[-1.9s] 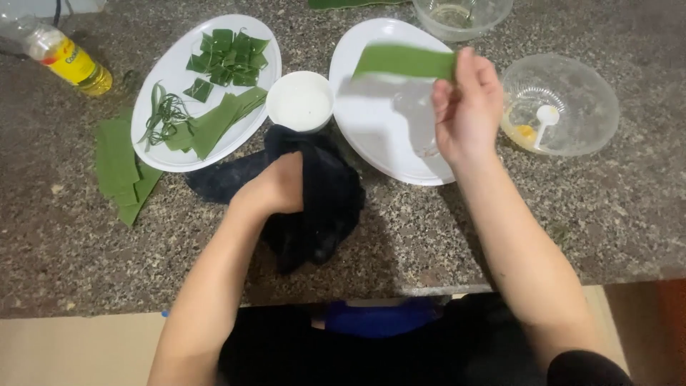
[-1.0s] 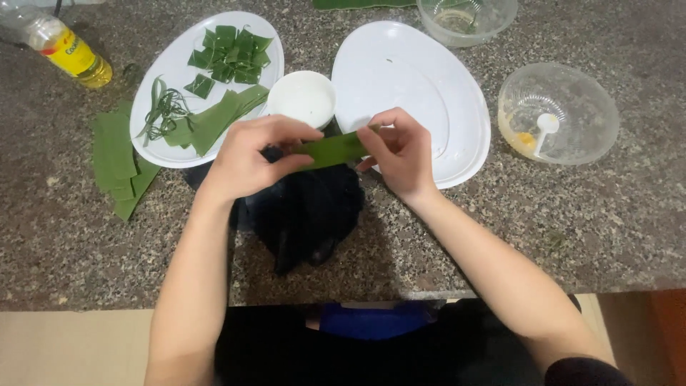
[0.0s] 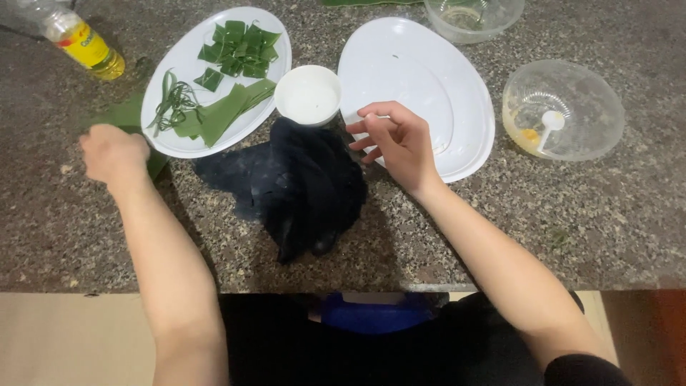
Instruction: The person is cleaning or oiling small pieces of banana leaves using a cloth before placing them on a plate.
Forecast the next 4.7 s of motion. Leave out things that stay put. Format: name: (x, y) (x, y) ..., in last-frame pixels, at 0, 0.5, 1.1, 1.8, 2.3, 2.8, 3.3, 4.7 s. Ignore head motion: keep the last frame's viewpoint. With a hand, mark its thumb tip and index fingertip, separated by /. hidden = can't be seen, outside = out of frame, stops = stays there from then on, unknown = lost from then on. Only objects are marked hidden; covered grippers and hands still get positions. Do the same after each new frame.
banana leaf strip: (116, 116) (122, 132) stops
banana leaf strip: (222, 114) (222, 114) (234, 104) (343, 115) (337, 107) (357, 86) (366, 81) (399, 109)
left hand: (134, 141)/(109, 139) (207, 99)/(198, 93) (223, 123)/(224, 113) (329, 124)/(344, 131) (321, 119)/(331, 122) (342, 141)/(340, 143) (346, 140)/(344, 139) (341, 139)/(337, 142)
right hand: (368, 119)/(359, 117) (371, 117)/(361, 119) (368, 119)/(358, 125) (366, 121)/(351, 140) (350, 145)/(349, 145) (358, 130)/(356, 127) (359, 128)/(358, 126) (351, 142)/(354, 148)

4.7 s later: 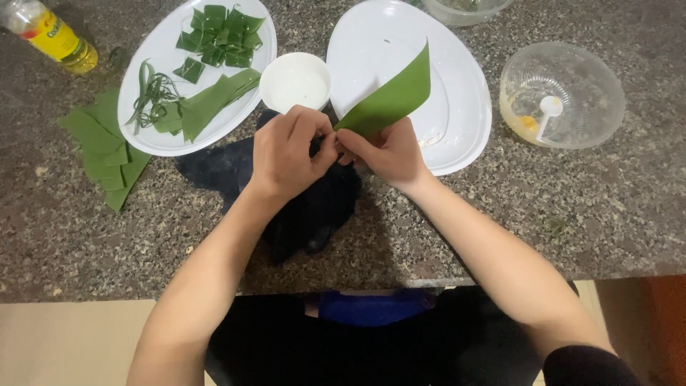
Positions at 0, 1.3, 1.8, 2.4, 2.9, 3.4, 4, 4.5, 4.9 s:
banana leaf strip: (391, 99) (417, 88) (407, 93) (403, 91) (368, 105) (365, 120) (354, 139) (335, 136) (323, 163)
dark cloth: (303, 204) (303, 204) (303, 204) (314, 192) (298, 172) (313, 179) (313, 180) (306, 175) (289, 154)
left hand: (330, 132)/(325, 136) (325, 144)/(325, 151) (146, 54)/(155, 55) (296, 173)/(309, 150) (255, 115)/(249, 112) (332, 151)/(330, 136) (342, 148)/(332, 120) (325, 148)/(313, 125) (291, 125)/(282, 116)
right hand: (340, 135)/(344, 141) (369, 101)/(361, 113) (354, 114)/(350, 127) (367, 105)/(360, 123) (345, 128)/(337, 153) (338, 153)/(337, 153) (335, 169)/(342, 167) (335, 169)/(344, 172) (325, 192)/(357, 191)

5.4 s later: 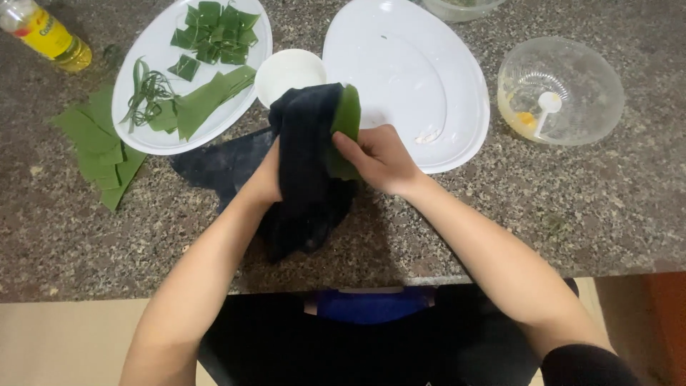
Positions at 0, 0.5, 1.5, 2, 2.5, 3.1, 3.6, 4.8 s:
banana leaf strip: (346, 127) (338, 146) (350, 140) (354, 127) (342, 115) (338, 113) hidden (323, 105)
dark cloth: (300, 175) (303, 183) (307, 183) (301, 183) (297, 175) (292, 173) (295, 178) (257, 150)
left hand: (332, 140)/(322, 145) (326, 140)/(314, 160) (319, 134)/(308, 153) (310, 136)/(298, 148) (290, 104)/(295, 110) (286, 97)/(280, 116) (299, 111)/(296, 119) (276, 93)/(271, 113)
right hand: (341, 133)/(355, 169) (345, 120)/(346, 123) (346, 116)/(348, 117) (360, 101)/(359, 102) (363, 98)/(366, 100) (362, 97)/(362, 101) (342, 126)/(340, 121) (352, 115)/(349, 115)

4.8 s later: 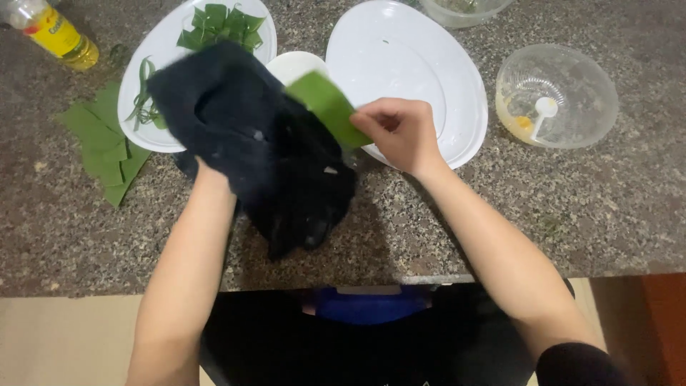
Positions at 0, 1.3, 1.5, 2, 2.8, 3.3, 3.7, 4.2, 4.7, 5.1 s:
banana leaf strip: (327, 105) (350, 125) (352, 126) (329, 112) (328, 122) (326, 124) (326, 144) (346, 157) (347, 133) (346, 123)
dark cloth: (263, 147) (306, 195) (307, 192) (300, 170) (300, 176) (301, 172) (298, 174) (303, 179) stops
left hand: (282, 93)/(277, 112) (315, 154)/(296, 165) (310, 153)/(300, 159) (296, 122)/(304, 108) (295, 116)/(290, 131) (302, 111)/(295, 121) (312, 117)/(307, 116) (316, 122)/(311, 121) (315, 121)/(312, 123) (319, 125)/(314, 126)
right hand: (355, 115)/(352, 116) (349, 118)/(347, 116) (357, 108)/(357, 110) (354, 113)/(356, 114) (344, 126)/(346, 136) (343, 133)/(350, 149) (328, 167)/(353, 177) (342, 135)/(349, 155) (356, 117)/(358, 142) (357, 111)/(354, 135)

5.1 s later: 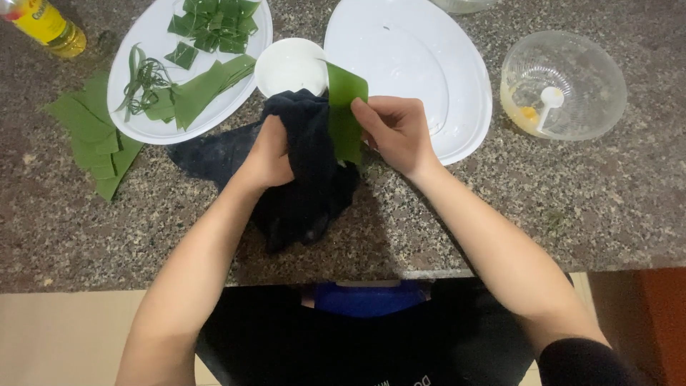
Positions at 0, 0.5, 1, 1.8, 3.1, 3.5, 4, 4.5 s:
banana leaf strip: (345, 115) (344, 107) (347, 105) (346, 130) (354, 95) (314, 114) (329, 71) (341, 111)
dark cloth: (304, 176) (306, 184) (303, 170) (301, 174) (297, 169) (291, 161) (303, 175) (301, 179)
left hand: (317, 118)/(312, 119) (324, 123)/(317, 128) (306, 119)/(314, 102) (313, 129)/(304, 124) (321, 127)/(310, 132) (319, 122)/(313, 121) (326, 122)/(325, 116) (324, 131)/(323, 123)
right hand: (357, 102)/(354, 128) (354, 103)/(354, 122) (371, 91)/(370, 97) (330, 139)/(331, 136) (379, 80)/(378, 90) (333, 138)/(339, 138) (337, 121)/(344, 122) (332, 132)/(338, 109)

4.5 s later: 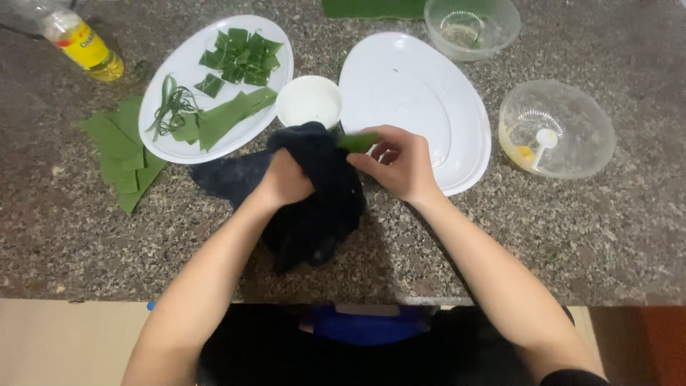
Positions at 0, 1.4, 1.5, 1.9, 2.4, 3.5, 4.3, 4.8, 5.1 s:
banana leaf strip: (355, 142) (345, 138) (334, 141) (355, 167) (366, 137) (358, 152) (367, 152) (361, 148) (372, 143)
dark cloth: (314, 200) (306, 189) (302, 187) (310, 197) (315, 203) stops
right hand: (346, 159)/(353, 139) (364, 138)/(366, 137) (351, 153)/(354, 150) (350, 164)/(346, 153) (360, 145)/(364, 142) (362, 144)/(362, 139) (387, 121)/(387, 117) (367, 141)/(372, 131) (359, 148)/(369, 131)

